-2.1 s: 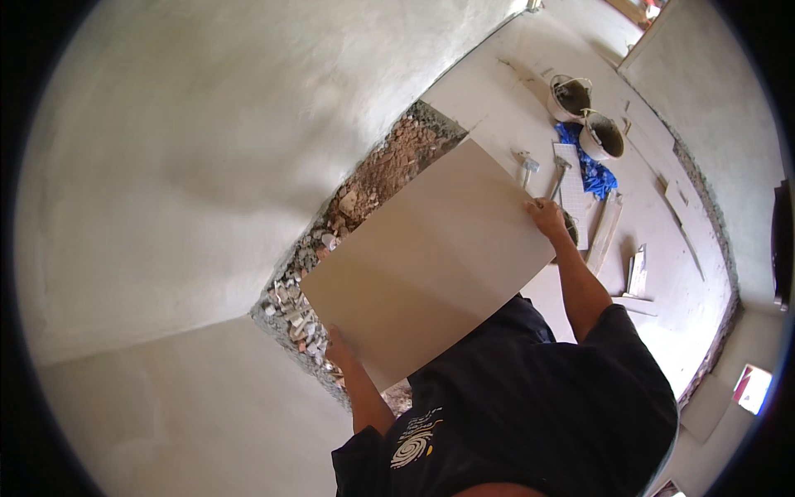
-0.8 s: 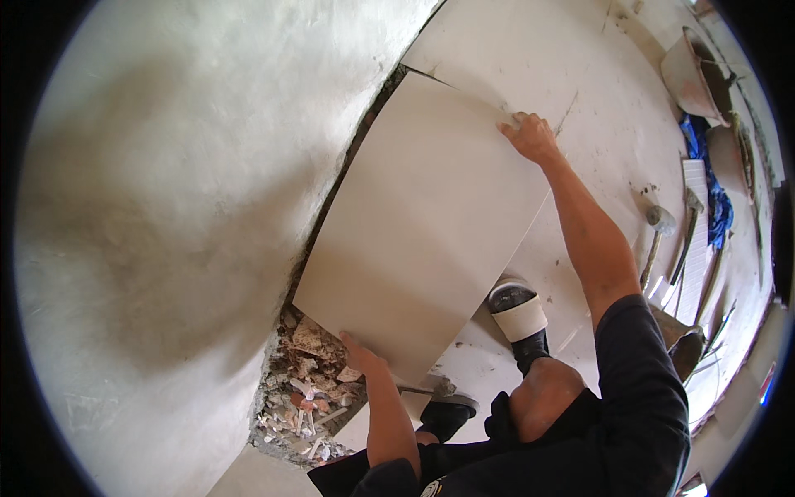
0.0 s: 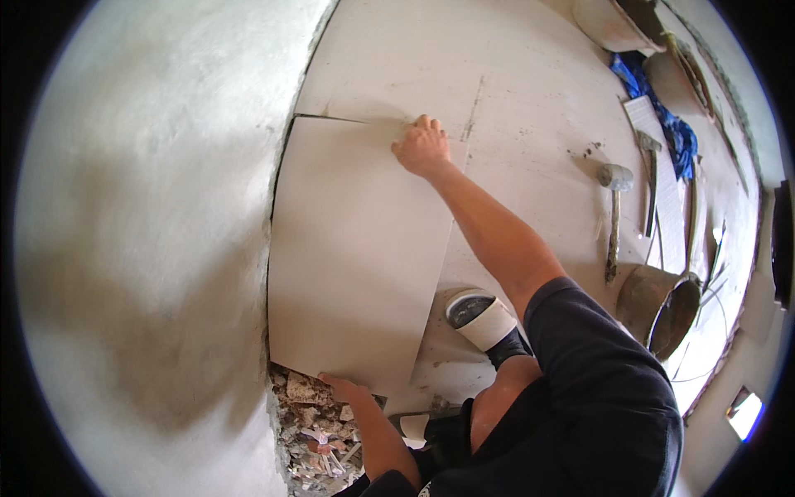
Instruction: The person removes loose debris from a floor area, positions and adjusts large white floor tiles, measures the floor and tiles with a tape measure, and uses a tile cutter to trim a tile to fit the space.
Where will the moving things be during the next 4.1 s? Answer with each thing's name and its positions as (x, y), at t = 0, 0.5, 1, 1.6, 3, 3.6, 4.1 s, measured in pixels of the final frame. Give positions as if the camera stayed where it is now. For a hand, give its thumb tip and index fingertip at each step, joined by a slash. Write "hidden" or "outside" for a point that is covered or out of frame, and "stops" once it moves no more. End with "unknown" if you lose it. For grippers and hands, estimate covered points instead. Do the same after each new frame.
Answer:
large white floor tile: (358, 248) (350, 248) (356, 252) (361, 245) (362, 252) (356, 256) (367, 272)
left hand: (317, 374)/(339, 378) (321, 374)/(340, 372) (328, 372)/(342, 369) (326, 371)/(345, 370) (319, 371)/(336, 375) (327, 370)/(345, 366) (345, 380)/(363, 374)
right hand: (394, 145)/(410, 133) (410, 151)/(419, 132) (474, 158)/(483, 141) (472, 162)/(479, 145) (448, 197)/(453, 189) (412, 134)/(418, 117) (394, 107)/(424, 94)

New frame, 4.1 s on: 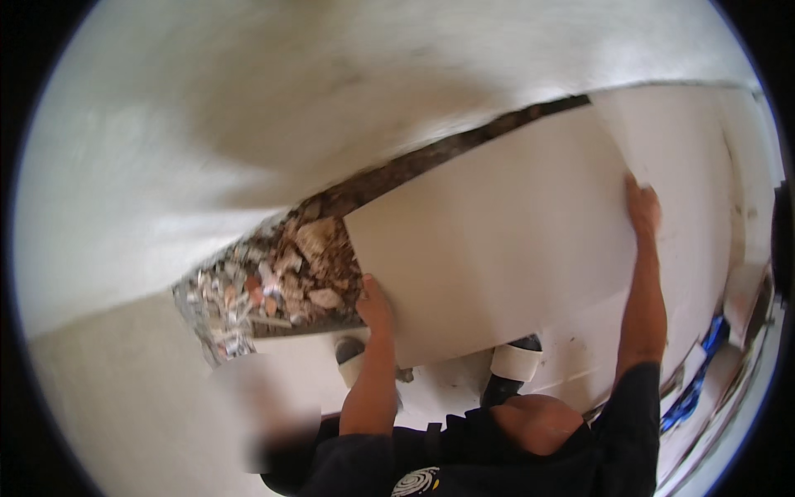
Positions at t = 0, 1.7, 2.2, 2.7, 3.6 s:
large white floor tile: (497, 234) (187, 301) (162, 310) (242, 313) (190, 317)
left hand: (368, 276)/(379, 286) (230, 293)/(198, 300) (216, 291)/(190, 300) (204, 280)/(184, 293) (203, 327)/(171, 318)

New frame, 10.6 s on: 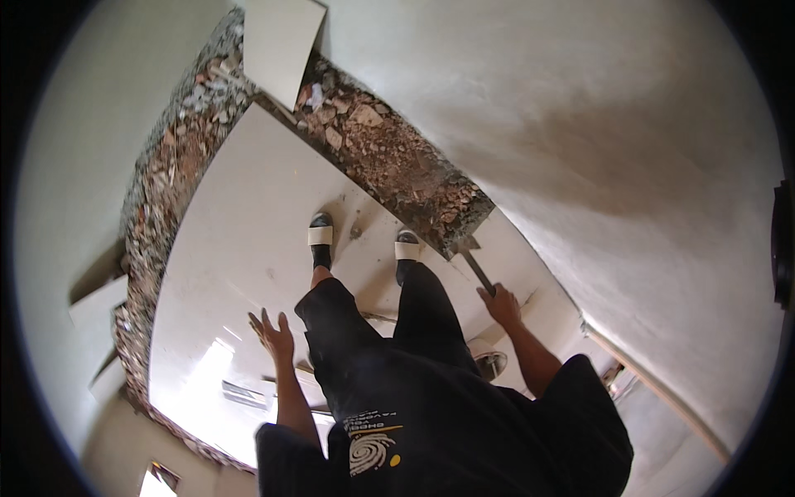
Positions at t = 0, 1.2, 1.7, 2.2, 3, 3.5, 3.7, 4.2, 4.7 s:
hatchet with dark handle: (476, 267) (380, 166) (377, 183) (405, 149) (400, 169) (442, 165) (403, 180) (392, 184) (398, 190)
left hand: (281, 315)/(262, 309) (304, 262)/(294, 259) (309, 259)/(300, 254) (303, 258)/(292, 255) (307, 256)/(297, 250) (295, 257)/(285, 253) (300, 252)/(291, 249) stops
right hand: (480, 290)/(494, 294) (400, 177)/(413, 175) (400, 184)/(412, 175) (408, 160)/(421, 163) (414, 173)/(425, 171) (442, 177)/(457, 184) (422, 195)/(436, 192) (418, 198)/(428, 193) (424, 192)/(434, 186)

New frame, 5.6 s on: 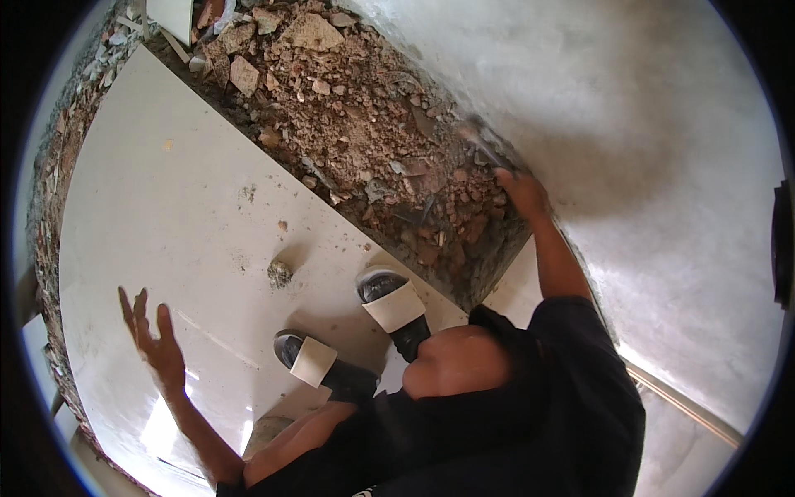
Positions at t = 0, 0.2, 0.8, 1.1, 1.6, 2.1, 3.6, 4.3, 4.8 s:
hatchet with dark handle: (492, 152) (463, 160) (416, 117) (355, 95) (346, 36) (260, 44) (516, 196) (512, 188) (450, 124)
left hand: (160, 311)/(142, 292) (150, 317)/(138, 304) (161, 307)/(145, 292) (166, 343)/(154, 335) (175, 361)/(167, 355) (183, 338)/(173, 331) (175, 274)/(159, 246) (181, 279)/(164, 259) (167, 283)/(154, 272)
right hand: (478, 183)/(495, 179) (487, 188)/(506, 187) (445, 132)/(470, 145) (388, 124)/(413, 133) (370, 64)/(397, 71) (308, 63)/(340, 62) (517, 218)/(533, 230) (520, 208)/(536, 222) (456, 146)/(481, 164)

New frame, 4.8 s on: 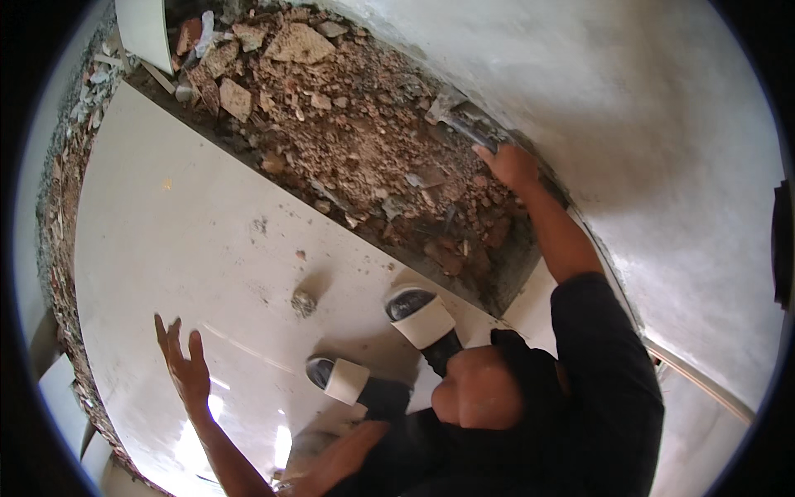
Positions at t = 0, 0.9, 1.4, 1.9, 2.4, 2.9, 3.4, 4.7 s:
large white floor tile: (143, 30) (143, 30) (143, 30) (143, 30) (143, 30) hidden hidden outside
hatchet with dark handle: (463, 125) (428, 129) (443, 151) (445, 154) (170, 190) (127, 288) (162, 310) hidden
left hand: (190, 331)/(175, 318) (180, 346)/(174, 333) (184, 348)/(174, 333) (116, 289)/(106, 279) (133, 260)/(141, 260) (109, 263)/(116, 271) (139, 295)/(145, 302) (123, 22)/(138, 27)
right hand: (473, 149)/(499, 164) (458, 160)/(485, 165) (466, 173)/(489, 176) (464, 177)/(485, 181) (209, 189)/(235, 173) unknown

